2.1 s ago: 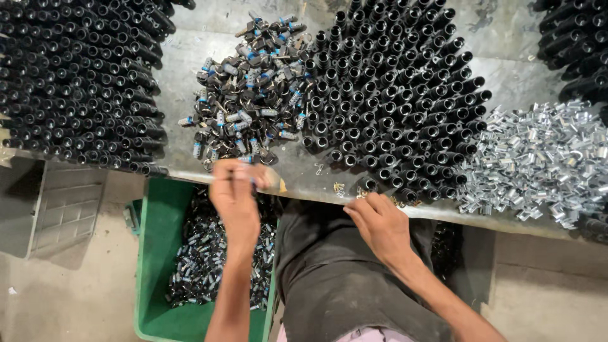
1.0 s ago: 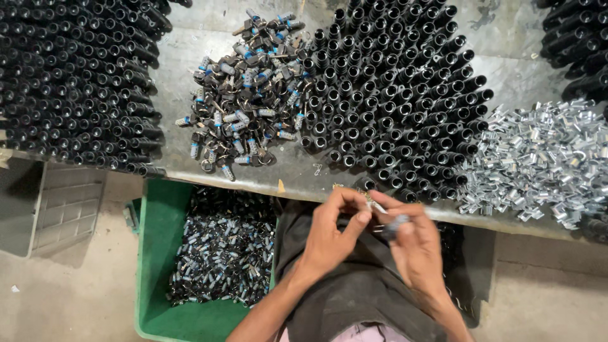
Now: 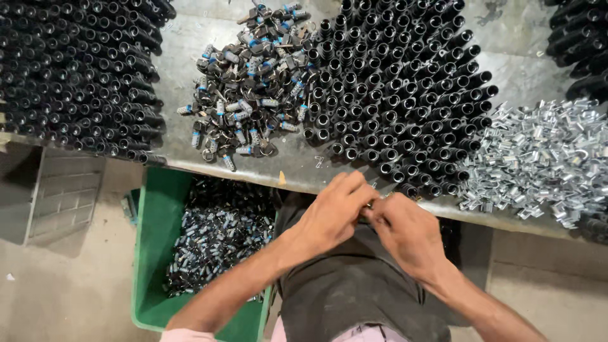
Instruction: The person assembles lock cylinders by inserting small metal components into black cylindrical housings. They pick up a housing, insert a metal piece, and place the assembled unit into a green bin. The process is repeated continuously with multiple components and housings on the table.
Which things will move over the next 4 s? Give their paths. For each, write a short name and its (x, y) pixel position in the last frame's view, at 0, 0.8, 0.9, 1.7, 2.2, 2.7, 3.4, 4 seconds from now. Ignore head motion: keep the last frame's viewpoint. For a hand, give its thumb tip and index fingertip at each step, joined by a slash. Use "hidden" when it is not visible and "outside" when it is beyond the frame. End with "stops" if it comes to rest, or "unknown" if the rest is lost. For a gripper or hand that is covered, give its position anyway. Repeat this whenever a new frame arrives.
lock core with key and blue band: (289, 126) (278, 127) (272, 134) (351, 191) (372, 198) (377, 201) (380, 194) (364, 204)
black cylindrical lock housing: (351, 155) (351, 155) (351, 155) (351, 155) (351, 155) (351, 155) (349, 186) (331, 208)
left hand: (351, 216)/(372, 199) (277, 137)/(274, 127) (264, 143)/(263, 134) (341, 196)/(347, 190) (364, 206)/(365, 204) (366, 208)/(367, 206) (348, 195)/(342, 182) (346, 209)/(345, 188)
right hand: (368, 214)/(378, 211) (355, 209)/(350, 195) (358, 208)/(351, 198) (359, 197)/(367, 191) (382, 207)/(387, 202) (382, 210)/(390, 202) (386, 208)/(373, 187) (369, 213)/(367, 203)

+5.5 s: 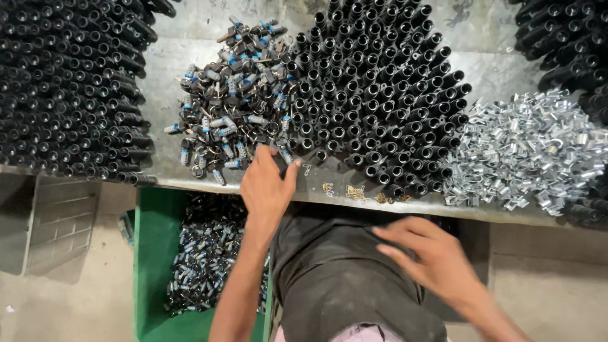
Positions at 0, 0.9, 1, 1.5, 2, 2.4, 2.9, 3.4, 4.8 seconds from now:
lock core with key and blue band: (286, 156) (324, 198) (329, 199) (326, 198) (332, 197) (353, 203) (354, 194) (352, 206) hidden
lock core with key and blue band: (258, 152) (258, 152) (258, 152) (258, 152) (258, 152) (258, 152) (258, 152) (258, 152) (320, 200)
black cylindrical lock housing: (321, 156) (321, 156) (321, 156) (321, 156) (321, 156) (321, 156) (329, 191) (345, 207) hidden
left hand: (295, 161)/(274, 154) (318, 198)/(333, 188) (325, 202)/(333, 192) (322, 197)/(329, 212) (329, 203)/(334, 194) (346, 209)/(344, 206) (335, 198)/(330, 184) (337, 212)/(347, 198) (313, 200)/(320, 194)
right hand: (386, 252)/(381, 231) (354, 206)/(354, 199) (354, 205)/(353, 193) (357, 202)/(363, 197) (355, 199)/(359, 193) (358, 205)/(350, 199) (364, 201)/(349, 184) (348, 212)/(364, 203) (354, 204)/(349, 198)

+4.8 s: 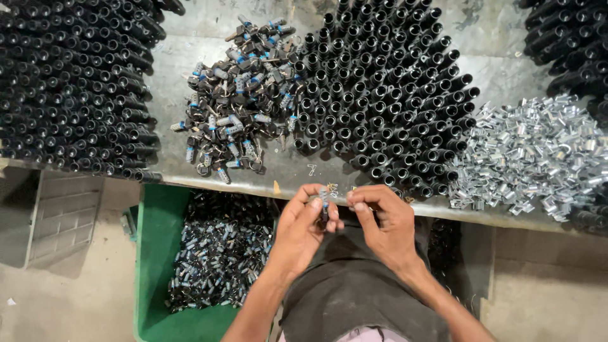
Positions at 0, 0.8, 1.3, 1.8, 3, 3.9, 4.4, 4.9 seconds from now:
lock core with key and blue band: (324, 199) (373, 204) (345, 196) (349, 201) hidden hidden hidden hidden
lock core with key and blue band: (248, 147) (248, 147) (248, 147) (248, 147) (246, 145) (313, 189) (331, 197) (352, 198)
black cylindrical lock housing: hidden hidden (319, 196) (339, 207) hidden hidden hidden hidden
left hand: (317, 200)/(324, 194) (326, 180)/(316, 167) (319, 202)/(321, 184) (334, 202)/(347, 187) (251, 147)/(239, 150) (316, 193)/(318, 184) (326, 200)/(331, 199) (344, 199)/(342, 198)
right hand: (358, 205)/(353, 199) (378, 204)/(362, 199) (352, 205)/(338, 186) (350, 210)/(359, 202) (370, 227)/(368, 209) (348, 199)/(352, 194) (348, 199)/(351, 194) (355, 203)/(344, 196)

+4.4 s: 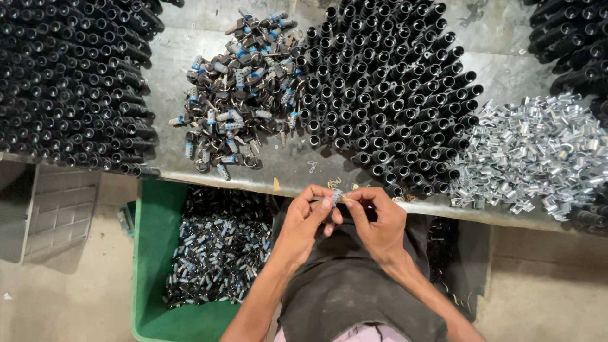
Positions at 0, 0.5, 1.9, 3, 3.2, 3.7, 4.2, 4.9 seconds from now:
lock core with key and blue band: (335, 198) (357, 200) (346, 196) (355, 222) hidden hidden hidden hidden
lock core with key and blue band: (223, 171) (223, 171) (223, 171) (223, 171) (223, 171) (236, 172) (249, 173) (338, 203)
black cylindrical lock housing: hidden hidden (337, 198) (354, 212) (356, 218) (444, 256) hidden hidden
left hand: (329, 200)/(333, 198) (347, 199)/(345, 198) (336, 192)/(350, 184) (347, 228)/(357, 199) (346, 229)/(362, 207) (245, 164)/(237, 149) (257, 175)/(248, 165) (327, 199)/(338, 202)
right hand: (351, 199)/(354, 194) (357, 203)/(346, 196) (353, 203)/(352, 192) (356, 210)/(355, 202) (360, 210)/(356, 201) (461, 269)/(449, 271) (344, 208)/(346, 185) (353, 208)/(357, 199)

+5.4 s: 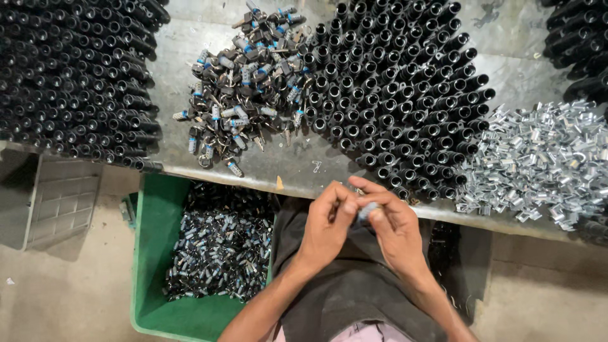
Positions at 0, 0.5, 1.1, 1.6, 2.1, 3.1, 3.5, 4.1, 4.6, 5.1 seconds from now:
lock core with key and blue band: (367, 211) (374, 193) (361, 198) (348, 205) hidden hidden hidden hidden hidden hidden
lock core with key and blue band: (235, 168) (235, 168) (235, 168) (235, 168) (235, 168) (311, 193) (350, 206) (441, 219) (394, 204) (368, 206)
black cylindrical lock housing: hidden (339, 180) (349, 199) (344, 208) (366, 226) hidden hidden hidden hidden hidden
black cylindrical lock housing: hidden hidden hidden hidden hidden hidden hidden (371, 184) (358, 201) (353, 210)
left hand: (353, 198)/(353, 201) (341, 184)/(334, 169) (345, 199)/(361, 190) (340, 211)/(357, 196) (328, 240)/(335, 202) (308, 194)/(327, 191) (339, 207)/(343, 206) (375, 190)/(374, 181) (356, 208)/(366, 194) (344, 209)/(365, 194)
right hand: (372, 205)/(363, 199) (381, 201)/(365, 186) (363, 205)/(369, 196) (356, 215)/(358, 210) (372, 217)/(367, 215) (363, 208)/(362, 201) (360, 208)/(365, 201) (430, 226)/(421, 216) (391, 217)/(385, 200) (365, 222)/(366, 211)

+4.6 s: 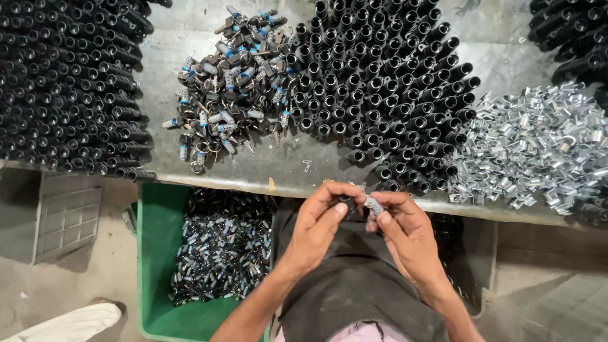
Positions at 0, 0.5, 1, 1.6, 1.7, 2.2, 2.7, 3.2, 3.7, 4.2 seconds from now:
lock core with key and blue band: (374, 206) (348, 209) (349, 213) hidden hidden hidden hidden hidden hidden hidden
lock core with key and blue band: (285, 119) (285, 119) (285, 119) (285, 119) (285, 119) (278, 117) (220, 126) (309, 180) (335, 198) (366, 209)
black cylindrical lock housing: (346, 202) (342, 212) (345, 214) (345, 216) (351, 220) hidden hidden hidden hidden hidden
left hand: (345, 209)/(354, 195) (333, 211)/(352, 195) (334, 211)/(347, 189) (340, 230)/(348, 196) (341, 227)/(343, 202) (283, 128)/(270, 117) (209, 123)/(220, 117) (307, 183)/(319, 171) (329, 204)/(332, 193) (356, 206)/(346, 195)
right hand: (382, 216)/(376, 200) (355, 223)/(356, 211) (344, 212)/(349, 204) (356, 204)/(355, 199) (357, 208)/(351, 207) (418, 253)/(407, 237) (343, 204)/(343, 190) (351, 200)/(350, 190) (350, 202)/(353, 194) (370, 207)/(357, 203)

